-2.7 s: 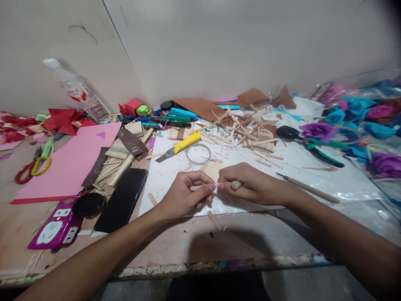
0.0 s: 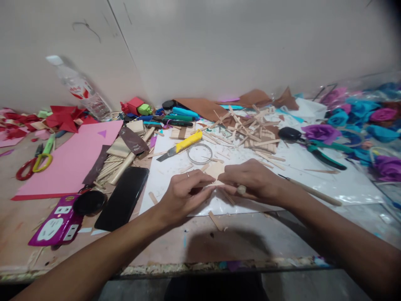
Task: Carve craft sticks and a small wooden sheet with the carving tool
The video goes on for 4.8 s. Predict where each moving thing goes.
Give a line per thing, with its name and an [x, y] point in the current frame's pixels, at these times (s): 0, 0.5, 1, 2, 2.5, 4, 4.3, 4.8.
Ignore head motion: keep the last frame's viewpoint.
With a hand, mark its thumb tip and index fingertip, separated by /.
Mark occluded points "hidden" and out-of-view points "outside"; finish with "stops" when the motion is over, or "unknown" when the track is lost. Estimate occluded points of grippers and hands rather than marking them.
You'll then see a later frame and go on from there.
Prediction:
flat wooden craft stick: [211, 184] [210, 183] [209, 183] [213, 184] [210, 185] [209, 182] [197, 172] [199, 169]
left hand: [214, 189]/[215, 183] [214, 189]/[214, 177] [215, 189]/[213, 176] [215, 189]/[216, 183] [213, 183]/[213, 191] [206, 185]/[205, 189] [195, 162]/[193, 169] [197, 163]/[194, 171]
right hand: [223, 189]/[220, 187] [225, 186]/[222, 186] [225, 186]/[219, 183] [224, 188]/[222, 188] [225, 188]/[226, 190] [227, 160]/[225, 158] [217, 154]/[210, 152] [216, 148]/[210, 149]

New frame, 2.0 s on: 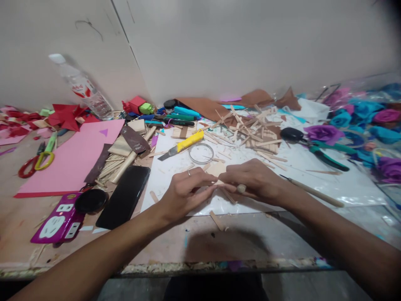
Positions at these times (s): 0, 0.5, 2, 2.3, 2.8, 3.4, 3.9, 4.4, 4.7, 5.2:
flat wooden craft stick: [214, 183] [212, 184] [210, 182] [199, 172] [201, 169] [204, 169] [202, 170] [202, 174] hidden hidden
thin wooden craft stick: hidden hidden hidden hidden [213, 148] [205, 157] [207, 161] hidden hidden hidden
left hand: [217, 189]/[218, 182] [215, 182]/[214, 190] [207, 185]/[207, 188] [197, 162]/[195, 169] [199, 162]/[196, 171] [205, 170]/[204, 176] [203, 169]/[203, 172] [204, 177]/[206, 180] stops
right hand: [226, 188]/[223, 188] [226, 187]/[227, 189] [229, 160]/[226, 158] [218, 154]/[212, 152] [218, 148]/[212, 148] [209, 160]/[206, 156] [212, 158]/[211, 162] [205, 169]/[205, 172] [215, 171]/[215, 178] [213, 171]/[212, 174]

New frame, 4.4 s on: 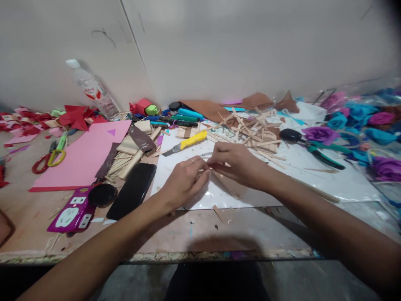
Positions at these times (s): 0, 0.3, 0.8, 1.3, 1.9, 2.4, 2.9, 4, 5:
flat wooden craft stick: [206, 170] hidden hidden hidden hidden hidden [205, 155] [201, 158] [203, 158]
left hand: [208, 172]/[209, 175] [210, 174]/[211, 177] [209, 174]/[210, 176] [209, 175]/[211, 175] [208, 173]/[207, 177] [208, 178]/[209, 181] [204, 157]/[201, 165] [200, 155]/[200, 162] [205, 161]/[205, 167]
right hand: [209, 164]/[209, 168] [218, 168]/[218, 174] [217, 167]/[215, 170] [215, 166]/[216, 165] [220, 168]/[217, 171] [212, 173]/[210, 177] [219, 155]/[211, 157] [203, 159]/[202, 159] [203, 160]/[208, 147]

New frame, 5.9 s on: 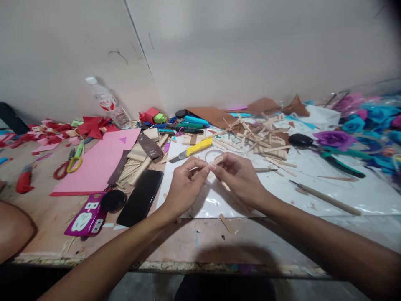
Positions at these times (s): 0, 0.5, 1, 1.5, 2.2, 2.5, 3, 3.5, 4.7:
right hand: [209, 167]/[213, 170] [207, 167]/[210, 170] [213, 168]/[214, 149] [217, 162]/[215, 162] [220, 162]/[216, 167] [220, 162]/[216, 167] [219, 163]/[215, 168] [219, 165]/[217, 168] [220, 167]/[217, 170]

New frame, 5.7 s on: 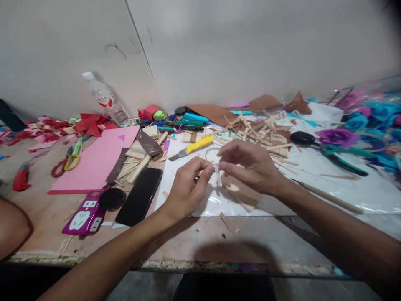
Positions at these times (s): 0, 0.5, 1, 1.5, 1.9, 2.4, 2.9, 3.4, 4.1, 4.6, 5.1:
right hand: [219, 166]/[220, 165] [217, 171]/[218, 172] [218, 172]/[225, 177] [216, 171]/[222, 174] [212, 175]/[221, 178] [212, 171]/[217, 174] [217, 173]/[215, 172] [217, 170]/[217, 173] [214, 170]/[215, 176] [215, 169]/[217, 175] [216, 169]/[210, 156]

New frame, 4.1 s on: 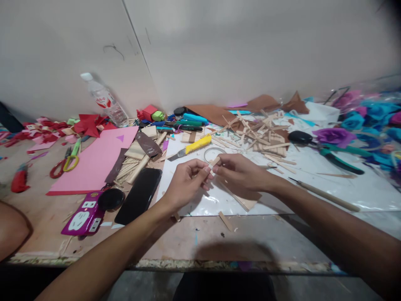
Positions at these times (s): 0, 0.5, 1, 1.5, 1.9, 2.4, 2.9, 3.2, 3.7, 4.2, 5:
flat wooden craft stick: [213, 164] [213, 164] [209, 168] [214, 168] [213, 170] [214, 171] [212, 173] [212, 169] stops
left hand: [217, 167]/[213, 173] [216, 167]/[211, 174] [214, 166]/[209, 172] [216, 168]/[216, 173] [216, 169]/[217, 176] [221, 178]/[217, 184] [221, 181]/[215, 184] [214, 179]/[211, 180] [211, 174]/[211, 178] [207, 174]/[210, 172] [210, 174]/[208, 174]
right hand: [212, 169]/[213, 175] [213, 169]/[215, 175] [215, 169]/[208, 156] [219, 167]/[222, 170] [220, 168]/[226, 174] [217, 173]/[228, 179] [213, 174]/[223, 181] [213, 169]/[223, 179] [214, 165]/[227, 176] [214, 161]/[227, 174] [212, 161]/[229, 175]

